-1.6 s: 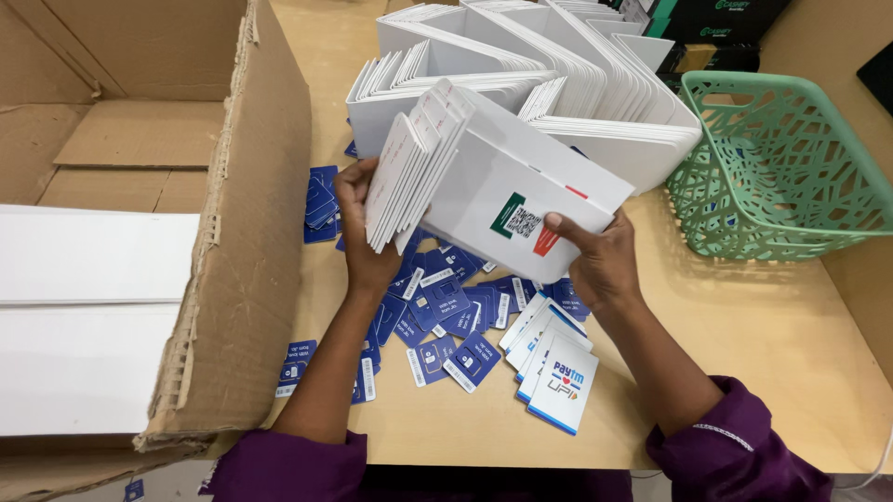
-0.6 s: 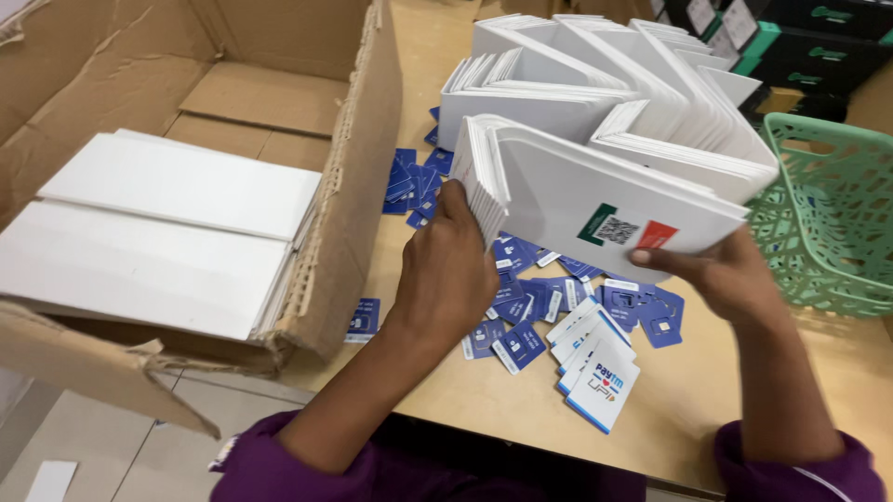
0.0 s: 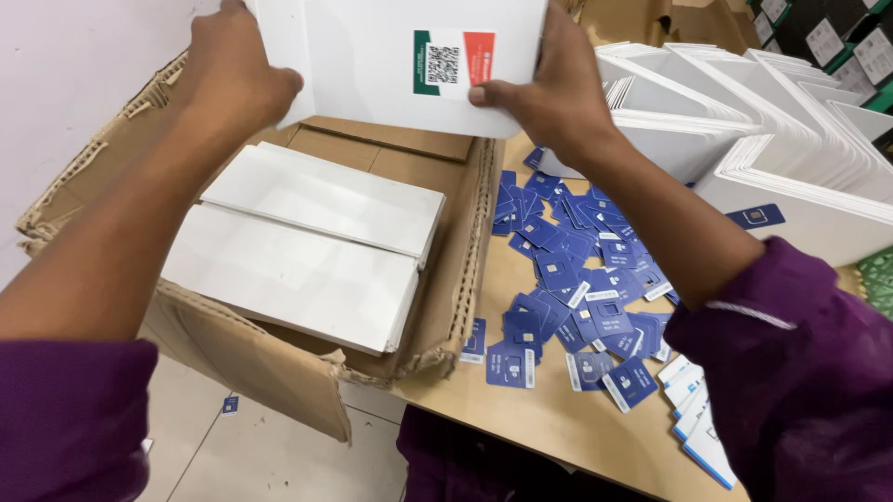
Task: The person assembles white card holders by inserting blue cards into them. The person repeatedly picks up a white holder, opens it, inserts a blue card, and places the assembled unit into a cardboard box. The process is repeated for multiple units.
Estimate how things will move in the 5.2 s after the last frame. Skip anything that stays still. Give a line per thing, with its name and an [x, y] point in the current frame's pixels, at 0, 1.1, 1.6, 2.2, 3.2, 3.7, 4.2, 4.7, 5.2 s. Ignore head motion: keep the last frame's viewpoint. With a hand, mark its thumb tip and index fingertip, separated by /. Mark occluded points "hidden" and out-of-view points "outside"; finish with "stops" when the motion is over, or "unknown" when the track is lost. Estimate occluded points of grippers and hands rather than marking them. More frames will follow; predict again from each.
stack of white QR card holders: [398, 63] [366, 135] [417, 118] stops
stack of white QR card holders: hidden hidden hidden hidden [766, 244] [659, 248] [661, 252] [617, 273] [604, 274]
white folded card holder: hidden hidden hidden hidden hidden [808, 221] [808, 221] [808, 221] [786, 236]
left hand: [290, 81]/[244, 29] [304, 108]/[289, 81] [436, 120]/[414, 76] [679, 281]/[671, 268] [635, 254]/[620, 237] [624, 240]/[633, 236] [614, 238]/[605, 241] [581, 232]/[581, 222] [574, 230]/[573, 222]
right hand: [472, 94]/[502, 30] [428, 75]/[433, 41] [554, 201]/[533, 192] [775, 260]/[801, 210] [770, 267]/[749, 232] [670, 297]/[666, 265] [662, 303]/[655, 268] [768, 257]/[800, 205] [786, 257]/[795, 229]

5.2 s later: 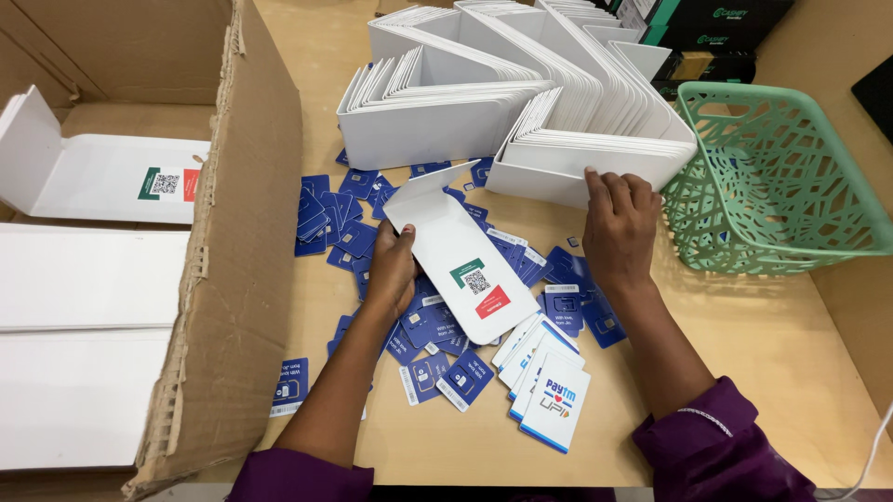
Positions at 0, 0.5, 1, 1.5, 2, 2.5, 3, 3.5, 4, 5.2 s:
white folded card holder: [572, 185] [488, 230] [478, 267] hidden hidden hidden hidden hidden hidden hidden
white folded card holder: hidden [584, 170] [584, 170] [584, 170] [530, 200] [458, 243] hidden hidden hidden hidden
white folded card holder: hidden hidden hidden hidden hidden [581, 167] [581, 167] [573, 179] [491, 230] hidden
white folded card holder: hidden hidden hidden hidden hidden hidden hidden hidden [589, 169] [553, 196]
left hand: [409, 226]/[411, 216] [427, 221]/[413, 211] [422, 234]/[416, 216] [414, 224]/[413, 216] [416, 226]/[406, 210] [437, 233]/[412, 208] [423, 233]/[405, 212] [418, 233]/[405, 214] [417, 217]/[406, 208] [418, 230]/[408, 213]
right hand: [592, 199]/[588, 172] [506, 273]/[496, 247] [502, 259]/[499, 225] [587, 206]/[594, 156] [570, 218]/[560, 206] [462, 312]/[450, 282] [569, 216]/[582, 158] [587, 203]/[587, 161] [513, 273]/[495, 246] [577, 214]/[564, 189]

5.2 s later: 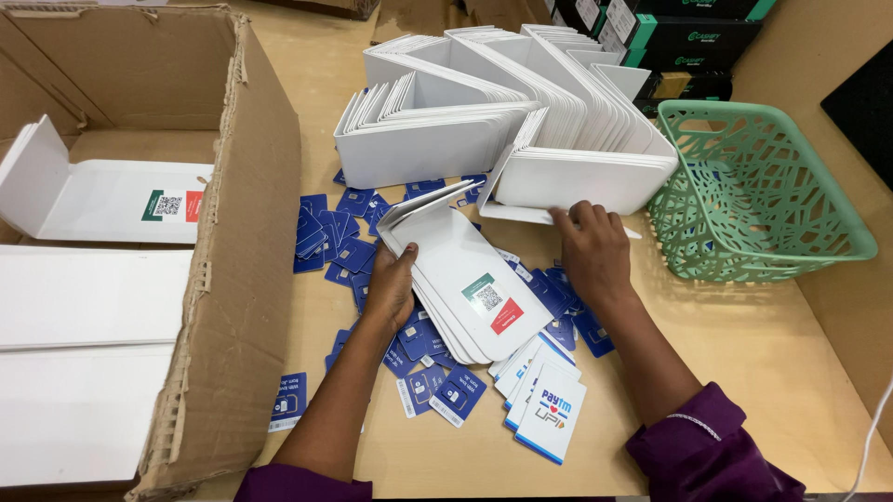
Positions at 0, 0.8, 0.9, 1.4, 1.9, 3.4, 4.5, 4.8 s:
stack of white QR card holders: [463, 276] [459, 283] [459, 283] [456, 284] [449, 289] stops
white folded card holder: [544, 215] [473, 273] [473, 273] hidden hidden hidden hidden hidden
white folded card holder: hidden [578, 185] [578, 185] [578, 185] [578, 185] [464, 277] hidden hidden
white folded card holder: hidden hidden hidden hidden hidden [579, 180] [546, 205] [509, 239]
left hand: [415, 247]/[405, 231] [440, 251]/[413, 229] [442, 253]/[411, 231] [434, 246]/[407, 227] [426, 244]/[407, 232] [405, 232]/[397, 225] [399, 235]/[404, 226] [406, 224]/[401, 225]
right hand: [568, 232]/[555, 208] [483, 298]/[463, 285] [475, 306]/[454, 295] [480, 281]/[489, 229] [564, 221]/[583, 165] [474, 286]/[480, 249] [559, 221]/[552, 202] [531, 255]/[519, 239]

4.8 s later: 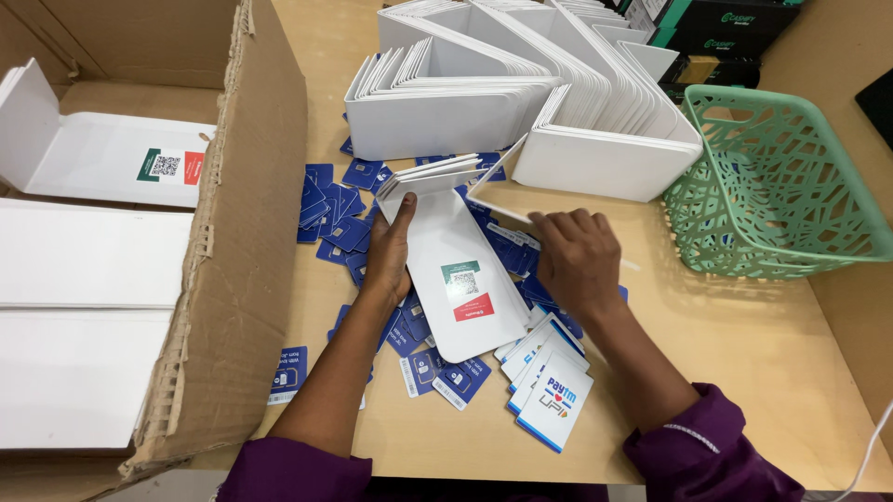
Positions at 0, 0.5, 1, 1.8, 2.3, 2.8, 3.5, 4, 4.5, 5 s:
white folded card holder: [523, 219] [483, 244] [485, 265] hidden hidden hidden hidden hidden hidden hidden
white folded card holder: [603, 165] [603, 165] [603, 165] [586, 171] [496, 229] [475, 253] hidden hidden hidden hidden
white folded card holder: hidden hidden hidden hidden [601, 161] [601, 161] [601, 161] [590, 164] [585, 177] [583, 175]
left hand: [413, 198]/[407, 199] [416, 200]/[405, 192] [424, 206]/[410, 195] [405, 200]/[412, 204] [408, 197]/[406, 195] [416, 208]/[409, 200] [431, 217]/[412, 201] [429, 217]/[414, 203] [418, 209]/[413, 200] [412, 204]/[412, 199]
right hand: [544, 237]/[532, 219] [462, 295]/[454, 269] [520, 234]/[515, 195] [601, 192]/[599, 162] [516, 270]/[504, 236] [499, 251]/[494, 214] [586, 200]/[596, 149] [600, 188]/[594, 141] [603, 182]/[602, 177] [619, 189]/[615, 179]

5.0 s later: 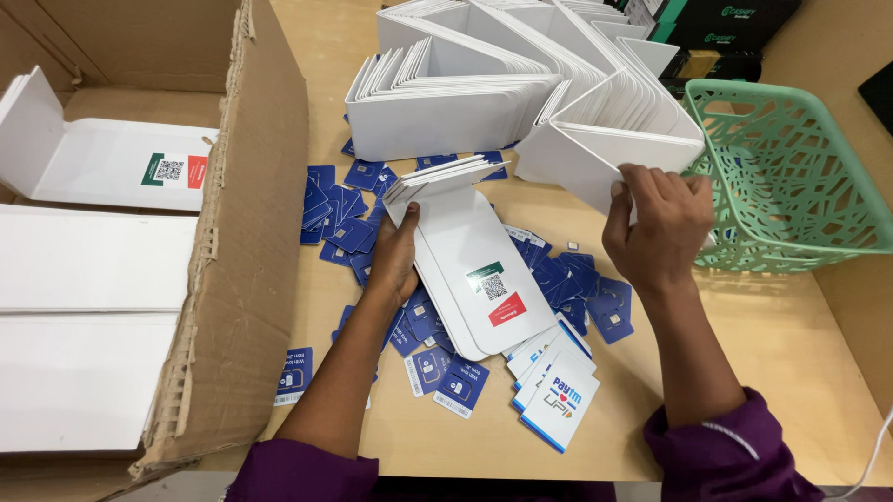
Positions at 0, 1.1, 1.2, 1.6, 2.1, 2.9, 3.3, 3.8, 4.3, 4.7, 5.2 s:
stack of white QR card holders: [469, 262] [468, 263] [472, 262] [471, 264] [471, 263] [466, 264] [462, 251] [487, 207] [506, 209] [497, 228] [493, 235]
white folded card holder: [586, 174] [494, 259] hidden hidden hidden hidden hidden hidden hidden hidden hidden
white folded card holder: hidden [602, 159] [602, 159] [602, 159] [592, 157] [509, 241] [478, 243] hidden hidden hidden hidden
left hand: [415, 206]/[415, 200] [425, 210]/[413, 201] [417, 207]/[412, 203] [426, 207]/[414, 205] [422, 204]/[414, 204] [437, 205]/[425, 190] [423, 204]/[401, 183] [418, 202]/[390, 168] [451, 286]/[397, 147] [452, 298]/[392, 169] [390, 198]/[370, 152]
right hand: [622, 188]/[618, 178] [524, 232]/[522, 190] [569, 197]/[584, 146] [602, 189]/[603, 152] [590, 197]/[604, 148] [534, 271]/[522, 244] [504, 250]/[535, 202] [526, 259]/[531, 226] [551, 246]/[565, 212] [544, 260]/[552, 218] [601, 237]/[610, 179]

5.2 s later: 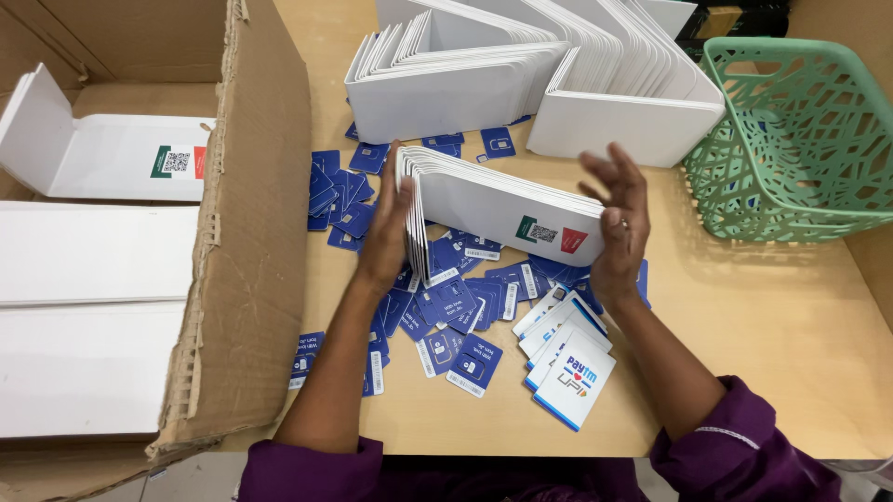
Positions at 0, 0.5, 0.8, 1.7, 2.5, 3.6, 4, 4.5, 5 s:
stack of white QR card holders: [495, 209] [490, 210] [503, 205] [237, 104] [140, 152] [108, 149] stops
left hand: [392, 179]/[371, 136] [453, 275]/[388, 154] [436, 262]/[398, 180] [7, 183]/outside [31, 131]/[23, 111] [11, 213]/outside [473, 261]/[472, 244] [474, 215]/[484, 213] [475, 216]/[485, 213]
right hand: [613, 208]/[621, 147] [579, 213]/[592, 173] [555, 251]/[561, 226] [384, 205]/[396, 151] [232, 156]/[217, 86] [431, 178]/[425, 167] [598, 177]/[623, 111] [616, 174]/[633, 111] [629, 154]/[628, 126]

